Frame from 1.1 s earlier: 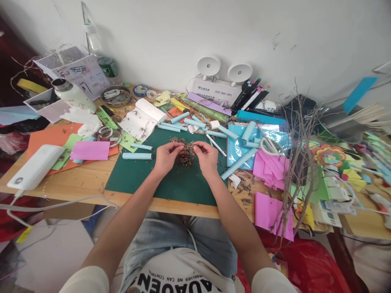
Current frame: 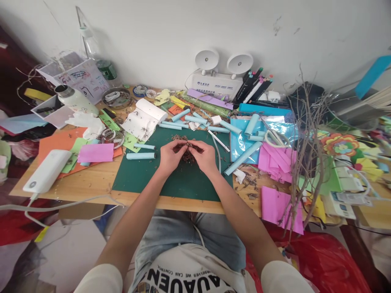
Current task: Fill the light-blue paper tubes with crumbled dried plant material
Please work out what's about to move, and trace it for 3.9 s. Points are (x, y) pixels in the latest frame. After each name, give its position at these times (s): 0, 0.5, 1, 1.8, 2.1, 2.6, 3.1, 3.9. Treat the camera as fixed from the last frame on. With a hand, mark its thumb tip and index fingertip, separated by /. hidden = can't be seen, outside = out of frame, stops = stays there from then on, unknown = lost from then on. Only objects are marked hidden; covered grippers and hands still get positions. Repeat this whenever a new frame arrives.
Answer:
crumbled dried brown plant material: (187, 152) (187, 151) (188, 152) (181, 147) (186, 149) (184, 149) (180, 147) (165, 149)
left hand: (187, 147)/(187, 143) (186, 145)/(186, 143) (181, 144)/(185, 141) (175, 154)/(178, 145) (185, 157)/(184, 148) (169, 148)/(174, 147) (170, 143)/(178, 144) (160, 140)/(164, 135)
right hand: (190, 148)/(187, 142) (189, 147)/(188, 142) (192, 147)/(187, 144) (189, 152)/(183, 148) (197, 143)/(192, 137) (180, 158)/(187, 143) (185, 145)/(184, 146) (191, 159)/(196, 148)

